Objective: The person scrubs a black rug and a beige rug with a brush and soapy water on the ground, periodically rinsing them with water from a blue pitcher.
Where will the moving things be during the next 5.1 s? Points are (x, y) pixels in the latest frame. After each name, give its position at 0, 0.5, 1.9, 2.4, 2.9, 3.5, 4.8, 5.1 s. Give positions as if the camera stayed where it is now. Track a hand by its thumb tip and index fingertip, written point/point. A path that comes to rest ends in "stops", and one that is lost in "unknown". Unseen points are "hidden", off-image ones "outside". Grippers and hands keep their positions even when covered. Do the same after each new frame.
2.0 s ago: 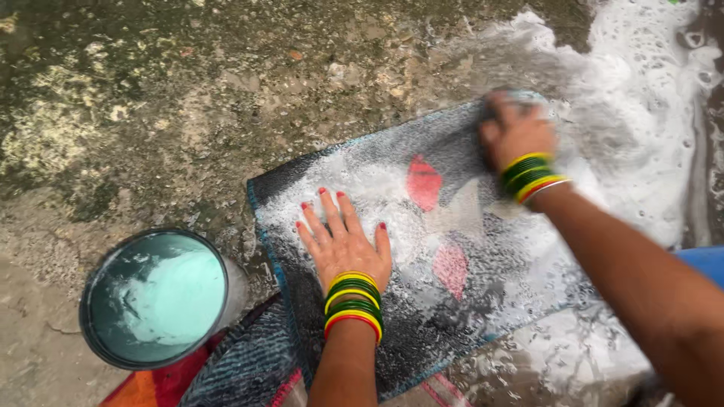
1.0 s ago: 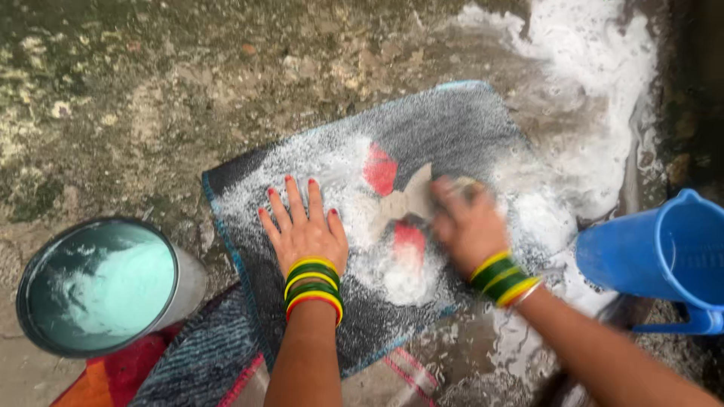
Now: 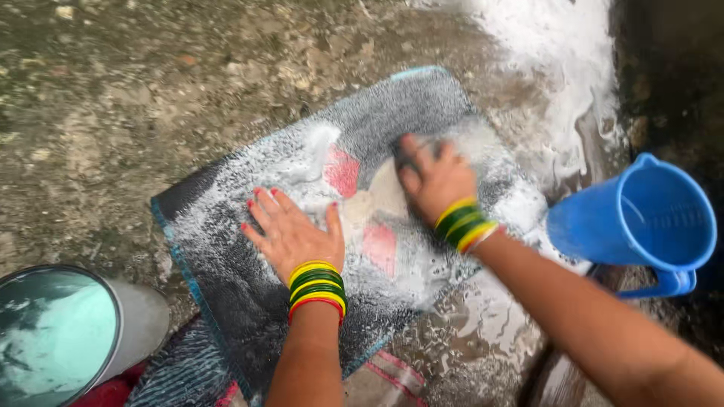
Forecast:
gray oval scrub brush: (413, 162) (452, 143) (386, 146) hidden hidden (430, 140) (497, 121) (451, 151)
left hand: (330, 209)/(276, 190) (373, 197)/(335, 160) (287, 234)/(256, 202) (248, 285)/(217, 255) (327, 207)/(305, 181) (385, 155)/(363, 136) (392, 164)/(366, 132) (392, 168)/(367, 136)
right hand: (406, 174)/(408, 137) (438, 156)/(447, 122) (369, 170)/(366, 160) unknown

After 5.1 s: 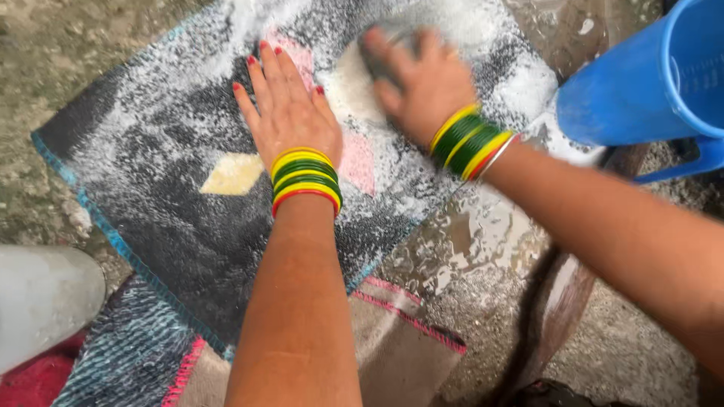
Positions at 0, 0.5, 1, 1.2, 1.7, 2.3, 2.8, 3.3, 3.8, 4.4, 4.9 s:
gray oval scrub brush: (391, 59) (427, 97) (462, 83) (464, 82) (464, 81) (361, 44) outside outside (433, 26) (466, 34) (389, 131)
left hand: (317, 95)/(274, 53) (320, 113)/(280, 70) (342, 134)/(292, 86) (343, 142)/(294, 97) (344, 149)/(297, 100) (346, 158)/(300, 108) (345, 162)/(296, 110) (343, 159)/(295, 107) stops
right hand: (384, 90)/(379, 37) (418, 122)/(410, 75) (439, 121)/(440, 74) (443, 103)/(451, 57) (446, 85)/(459, 43) (358, 61)/(347, 18) (339, 26)/outside (346, 6)/outside (411, 47)/(419, 0) (446, 63)/(458, 19) (381, 155)/(382, 110)

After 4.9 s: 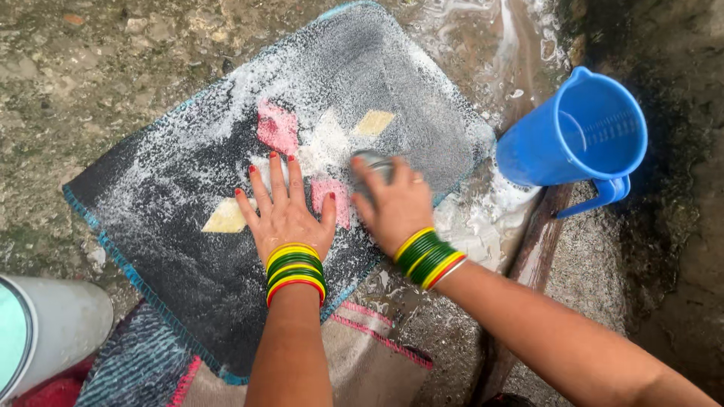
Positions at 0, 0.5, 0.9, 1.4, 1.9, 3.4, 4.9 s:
gray oval scrub brush: (372, 176) (371, 188) (391, 168) (393, 184) (378, 176) (436, 154) (363, 292)
left hand: (328, 198)/(288, 159) (323, 201)/(289, 164) (285, 250)/(239, 219) (287, 301)/(246, 265) (274, 308)/(233, 275) (265, 308)/(230, 273) outside
right hand: (366, 197)/(367, 159) (363, 202)/(365, 168) (379, 185)/(384, 150) (376, 212)/(382, 178) (350, 219)/(359, 181) (411, 182)/(420, 146) (393, 375)/(388, 306)

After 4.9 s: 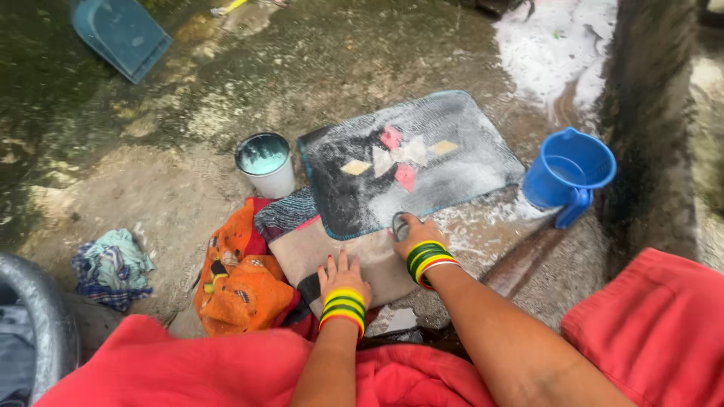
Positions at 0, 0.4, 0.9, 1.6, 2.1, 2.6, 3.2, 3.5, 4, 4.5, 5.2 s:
gray oval scrub brush: (403, 228) (444, 222) (357, 220) (394, 207) (419, 210) (419, 210) (419, 210) (419, 210) (418, 203) (387, 173) (352, 165)
blue plastic pitcher: (568, 172) (568, 172) (568, 172) (568, 172) (558, 176) (484, 162) (530, 168) (559, 186) stops
left hand: (364, 283)/(352, 254) (349, 268)/(329, 242) (331, 231)/(309, 208) (326, 230)/(312, 214) (361, 218)/(347, 193) (392, 191)/(384, 187) (371, 204)/(348, 182) (356, 198)/(313, 179) (359, 161)/(340, 138) (377, 195)/(361, 175) (374, 213)/(356, 200)
right hand: (397, 244)/(407, 215) (429, 234)/(441, 203) (357, 230)/(346, 205) (372, 220)/(371, 193) (548, 171)/(515, 195) (477, 184)/(483, 184) (507, 179)/(512, 172) (541, 191)/(531, 184) (404, 201)/(413, 181) (376, 171)/(381, 157) (351, 163)/(351, 146)

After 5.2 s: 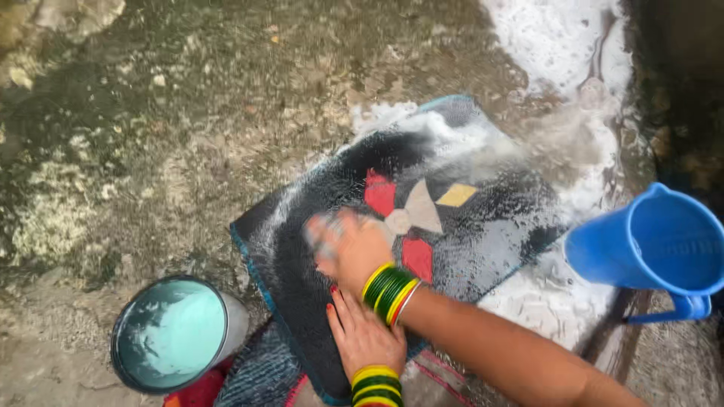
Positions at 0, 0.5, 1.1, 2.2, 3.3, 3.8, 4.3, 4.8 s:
black rug with blue trim: (398, 224) (398, 224) (398, 224) (483, 298) (382, 233) stops
gray oval scrub brush: (328, 233) (354, 213) (540, 228) outside (528, 193) (464, 174) (434, 179) (434, 156)
left hand: (393, 328)/(355, 305) (384, 319)/(339, 291) (447, 372)/(415, 307) (470, 217)/(471, 225) (360, 280)/(326, 254) (371, 290)/(344, 253) (375, 292)/(325, 259) (374, 298)/(323, 261)
right hand: (336, 250)/(328, 218) (358, 235)/(360, 210) (518, 244)/(563, 221) outside (496, 203)/(514, 173) (438, 191)/(447, 159) (417, 193)/(425, 161) (415, 167)/(424, 136)

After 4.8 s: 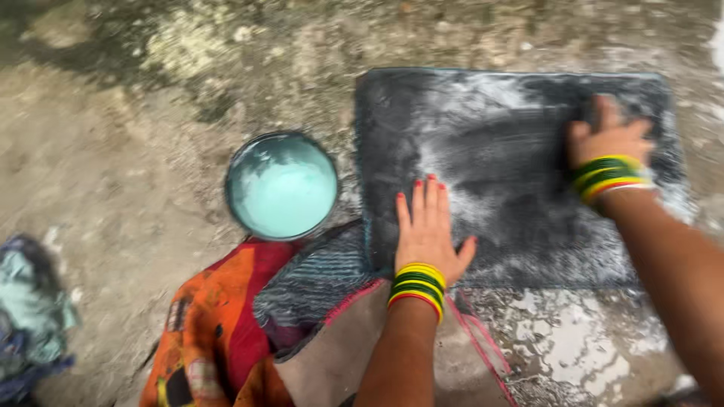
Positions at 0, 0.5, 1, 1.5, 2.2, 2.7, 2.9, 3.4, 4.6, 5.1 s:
gray oval scrub brush: (600, 122) (567, 113) (560, 258) (613, 305) stops
beige rug with pink trim: (379, 350) (379, 350) (379, 350) (387, 347) (501, 382) (634, 371) (700, 313) (543, 209) (632, 231) (714, 178)
left hand: (473, 236)/(438, 181) (475, 233)/(440, 178) (475, 264)/(465, 211) (480, 342)/(482, 322) (568, 381)/(541, 360) (347, 240)/(341, 249) (332, 157)/(325, 176) (440, 191)/(400, 147) (410, 177)/(388, 107) outside
right hand: (576, 125)/(601, 94) (547, 127)/(572, 93) (544, 289)/(570, 249) (500, 352)/(502, 325) (627, 308)/(622, 301) outside outside (702, 208)/(720, 197) outside outside

